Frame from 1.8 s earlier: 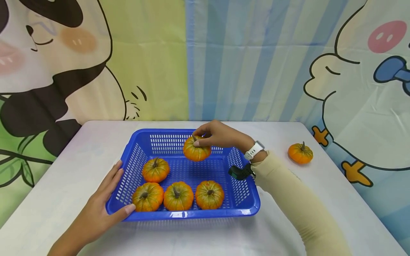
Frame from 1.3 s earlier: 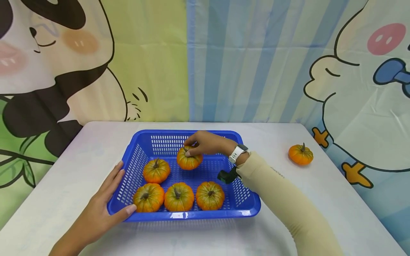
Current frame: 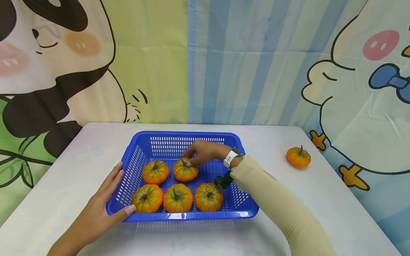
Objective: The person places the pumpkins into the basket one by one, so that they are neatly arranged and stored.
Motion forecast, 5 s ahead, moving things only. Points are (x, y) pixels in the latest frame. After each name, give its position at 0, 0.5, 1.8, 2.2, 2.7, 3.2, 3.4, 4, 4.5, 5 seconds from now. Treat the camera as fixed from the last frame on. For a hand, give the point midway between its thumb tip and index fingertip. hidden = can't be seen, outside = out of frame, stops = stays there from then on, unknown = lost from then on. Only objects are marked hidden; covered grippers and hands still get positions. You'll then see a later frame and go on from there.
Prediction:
right hand: (183, 163) (182, 162) (209, 134) (232, 131) (268, 128) (299, 131) (306, 133) (324, 140) (310, 146) (300, 149)

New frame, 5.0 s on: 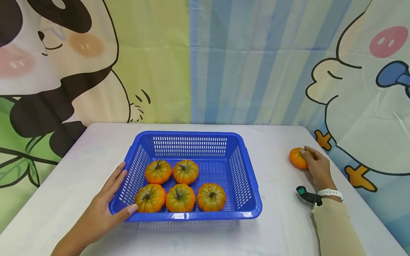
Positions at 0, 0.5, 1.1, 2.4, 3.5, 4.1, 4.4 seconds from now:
small orange pumpkin: (300, 159) (300, 158) (296, 157) (271, 144) (260, 143) (242, 140) (235, 137)
right hand: (304, 149) (305, 148) (301, 147) (274, 135) (263, 134) (243, 130) (233, 129)

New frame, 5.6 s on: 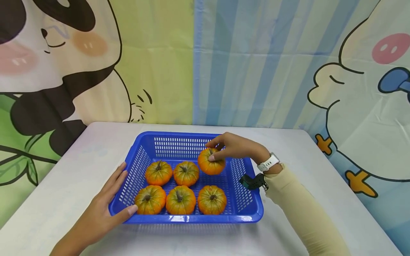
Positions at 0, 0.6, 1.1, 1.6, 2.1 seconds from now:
small orange pumpkin: (211, 161) (210, 167) (213, 170) stops
right hand: (205, 155) (205, 162) stops

